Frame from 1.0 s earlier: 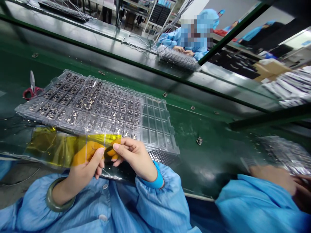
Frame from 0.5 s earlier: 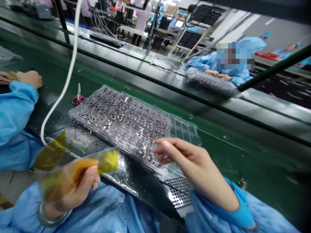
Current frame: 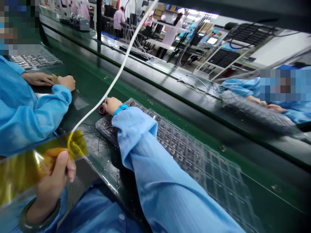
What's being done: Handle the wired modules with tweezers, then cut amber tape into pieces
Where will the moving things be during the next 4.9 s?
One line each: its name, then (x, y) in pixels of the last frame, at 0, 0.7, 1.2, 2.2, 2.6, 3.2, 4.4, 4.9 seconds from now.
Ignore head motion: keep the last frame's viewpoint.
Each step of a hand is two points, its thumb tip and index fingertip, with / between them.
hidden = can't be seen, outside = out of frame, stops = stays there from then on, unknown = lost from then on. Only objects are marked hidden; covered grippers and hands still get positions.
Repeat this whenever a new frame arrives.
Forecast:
red-handled scissors: (103, 108) (131, 111) (167, 114) outside outside outside outside outside
amber tape sheet: (39, 165) (65, 149) (104, 164) (184, 227) (177, 223) (184, 228) (179, 224) (177, 223)
left hand: (68, 148)/(70, 161) (80, 141)/(80, 152) (121, 162)/(113, 171) outside outside outside outside outside

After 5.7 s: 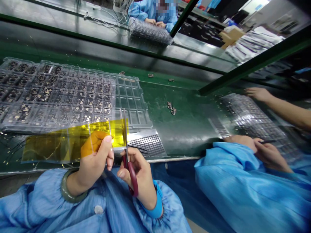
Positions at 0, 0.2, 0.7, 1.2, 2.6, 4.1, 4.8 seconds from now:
red-handled scissors: (127, 154) (126, 154) (127, 151) (126, 151) (128, 153) (160, 128) (160, 128)
amber tape sheet: (76, 142) (76, 142) (75, 143) (75, 143) (75, 145) (55, 145) outside
small amber tape strip: hidden hidden hidden hidden hidden (118, 137) (93, 140)
left hand: (110, 134)/(110, 145) (110, 134)/(109, 139) (109, 137)/(107, 144) (109, 137)/(109, 144) (111, 138)/(110, 156) (83, 134)/(87, 147) outside/(7, 211)
right hand: (113, 174)/(120, 156) (112, 174)/(120, 157) (113, 172)/(121, 155) (112, 170)/(120, 154) (114, 173)/(121, 155) (121, 137)/(126, 144) outside

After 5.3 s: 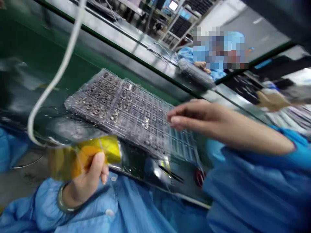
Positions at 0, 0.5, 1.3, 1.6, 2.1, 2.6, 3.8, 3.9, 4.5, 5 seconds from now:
red-handled scissors: (199, 173) (199, 173) (199, 173) (199, 173) (199, 169) (228, 182) (213, 179) (210, 179) (193, 211) (191, 200)
amber tape sheet: (83, 157) (106, 158) (88, 156) (108, 158) (135, 162) (144, 159) (156, 163) (156, 164) (158, 163) (159, 164)
left hand: (101, 151)/(105, 175) (124, 154)/(122, 163) (101, 151)/(103, 167) (131, 153)/(127, 161) (161, 163)/(153, 164) (172, 163)/(161, 164) (179, 169)/(171, 171) (178, 168)/(170, 170) (176, 163)/(171, 169) (178, 164)/(173, 173)
right hand: (169, 121)/(165, 120) (168, 168)/(171, 175) (113, 61)/(115, 69) (210, 144)/(209, 147) (200, 181)/(202, 173) (223, 190)/(217, 181) (190, 182)/(190, 173) (189, 180)/(190, 173) outside/(173, 202) (205, 220)/(170, 193)

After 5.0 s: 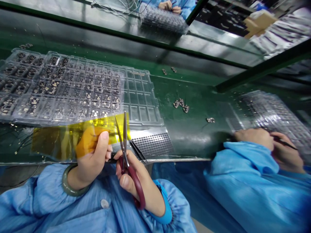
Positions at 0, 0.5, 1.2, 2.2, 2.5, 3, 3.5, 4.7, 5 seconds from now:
red-handled scissors: (125, 161) (124, 157) (125, 154) (124, 150) (123, 150) (124, 151) stops
left hand: (106, 130)/(108, 141) (105, 129)/(105, 134) (109, 130)/(109, 146) (107, 130)/(108, 149) (106, 131)/(107, 150) (105, 133)/(106, 151) (106, 134)/(107, 153) (106, 135)/(106, 148) (106, 135)/(106, 145)
right hand: (119, 180)/(114, 161) (113, 176)/(115, 162) (110, 177)/(115, 156) (106, 170)/(114, 153) (105, 171)/(112, 154) (104, 174)/(112, 155) (107, 172)/(112, 153) (105, 170)/(112, 153) (106, 169)/(112, 154)

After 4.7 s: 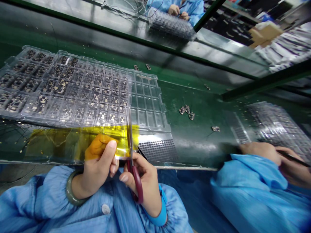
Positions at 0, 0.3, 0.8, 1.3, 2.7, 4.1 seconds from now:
red-handled scissors: (131, 158) (132, 158) (131, 158) (131, 158) (177, 149) (164, 130)
amber tape sheet: (84, 144) (84, 144) (83, 144) (82, 144) (77, 139) (84, 139)
left hand: (114, 139)/(113, 152) (114, 140)/(113, 150) (114, 140)/(112, 153) (113, 141)/(113, 150) (103, 142)/(103, 140) (109, 138)/(108, 137)
right hand: (113, 177)/(118, 158) (114, 176)/(118, 159) (116, 177)/(118, 159) (116, 178)/(119, 160) (159, 166)/(157, 144) (137, 137)/(144, 128)

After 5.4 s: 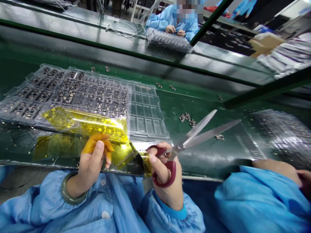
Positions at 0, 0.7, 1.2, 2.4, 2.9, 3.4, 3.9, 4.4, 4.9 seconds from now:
red-handled scissors: (177, 150) (205, 152) (207, 156) (191, 145) (161, 161) (143, 173) (130, 167) (130, 170) (127, 169)
amber tape sheet: (104, 154) (124, 147) (128, 143) (104, 169) (67, 147) (67, 137) (77, 145) (83, 147) (83, 145)
amber tape sheet: (86, 124) (71, 115) (55, 113) stops
left hand: (102, 140)/(108, 138) (93, 109)/(94, 115) (65, 122)/(78, 120) (121, 183)/(122, 180) (96, 144)/(99, 147) (101, 130)/(104, 138) (104, 142)/(103, 141) (108, 149)/(105, 145) (110, 149)/(106, 145)
right hand: (150, 154)/(157, 146) (182, 151)/(186, 145) (181, 155)/(186, 146) (164, 149)/(169, 139) (159, 179)/(142, 157) (144, 204)/(132, 185) (131, 187)/(119, 174) (126, 193)/(118, 171) (124, 190)/(117, 173)

